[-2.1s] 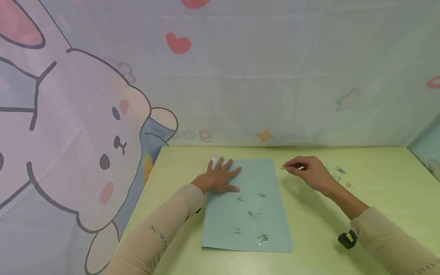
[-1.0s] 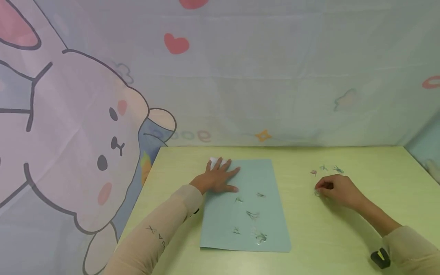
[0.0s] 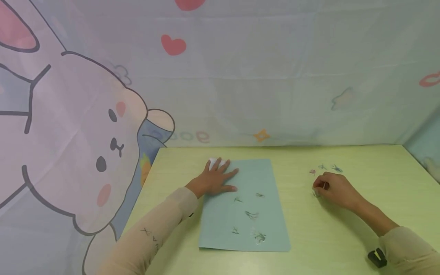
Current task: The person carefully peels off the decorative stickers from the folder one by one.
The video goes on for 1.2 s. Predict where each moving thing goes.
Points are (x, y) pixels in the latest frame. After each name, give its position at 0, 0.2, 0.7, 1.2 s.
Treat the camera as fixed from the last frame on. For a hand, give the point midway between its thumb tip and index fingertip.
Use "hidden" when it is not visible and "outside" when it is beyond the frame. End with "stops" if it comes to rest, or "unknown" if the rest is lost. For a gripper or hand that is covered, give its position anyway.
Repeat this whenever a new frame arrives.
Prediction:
right hand: (307, 186) (306, 184) (290, 180) (261, 187)

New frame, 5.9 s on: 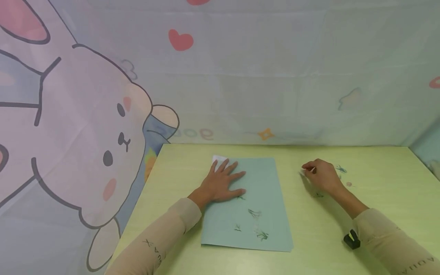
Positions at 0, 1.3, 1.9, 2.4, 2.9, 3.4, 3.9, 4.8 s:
small thin-stemmed flower sticker: (241, 198) (241, 198) (241, 197) (241, 198) (243, 196) (245, 198) (245, 201) (272, 192)
right hand: (296, 168) (241, 189) (240, 193) (240, 194) (242, 192) (244, 191) (244, 196) (269, 186)

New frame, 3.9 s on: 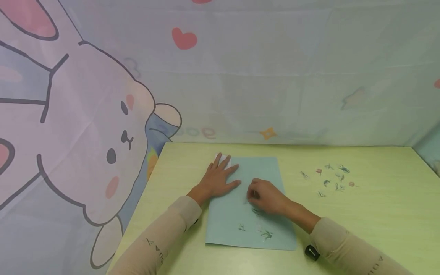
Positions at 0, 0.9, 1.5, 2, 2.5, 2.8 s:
small thin-stemmed flower sticker: (247, 200) (274, 191) (304, 183) (305, 183) (306, 185) hidden
right hand: (246, 195) (271, 185) (299, 178) (299, 180) (300, 178) (292, 178)

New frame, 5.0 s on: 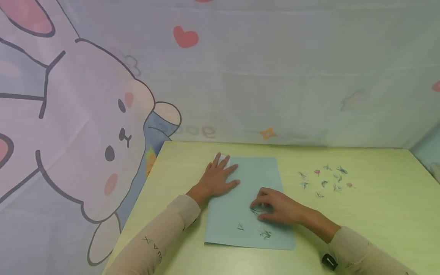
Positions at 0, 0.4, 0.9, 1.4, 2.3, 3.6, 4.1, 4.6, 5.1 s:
long-leaved tulip sticker: (256, 211) (257, 211) (257, 211) (259, 213) (265, 204) (331, 194) (339, 200) stops
right hand: (250, 208) (251, 209) (251, 210) (254, 207) (264, 195) (329, 186) (333, 190) (333, 190) (332, 185)

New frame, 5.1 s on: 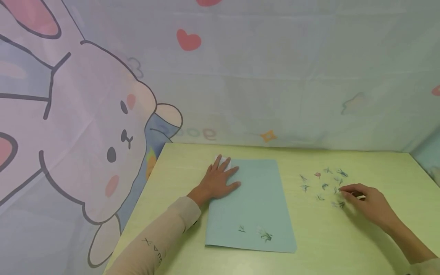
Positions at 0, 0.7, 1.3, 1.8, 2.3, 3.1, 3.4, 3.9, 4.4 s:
right hand: (332, 188) (301, 191) (275, 199) (257, 206) (255, 221) (257, 228) (257, 228) (256, 227) (255, 217)

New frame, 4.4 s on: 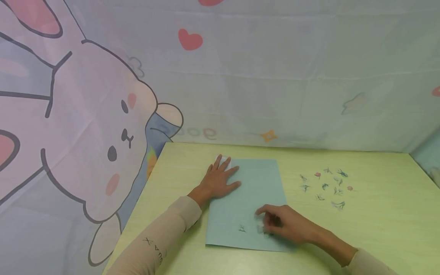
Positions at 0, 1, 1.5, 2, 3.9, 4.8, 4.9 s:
bushy green plant sticker: (263, 228) (300, 197) (327, 185) (349, 187) (352, 194) (347, 192) (343, 192)
right hand: (256, 217) (293, 193) (320, 180) (340, 183) (344, 193) (340, 188) (336, 186)

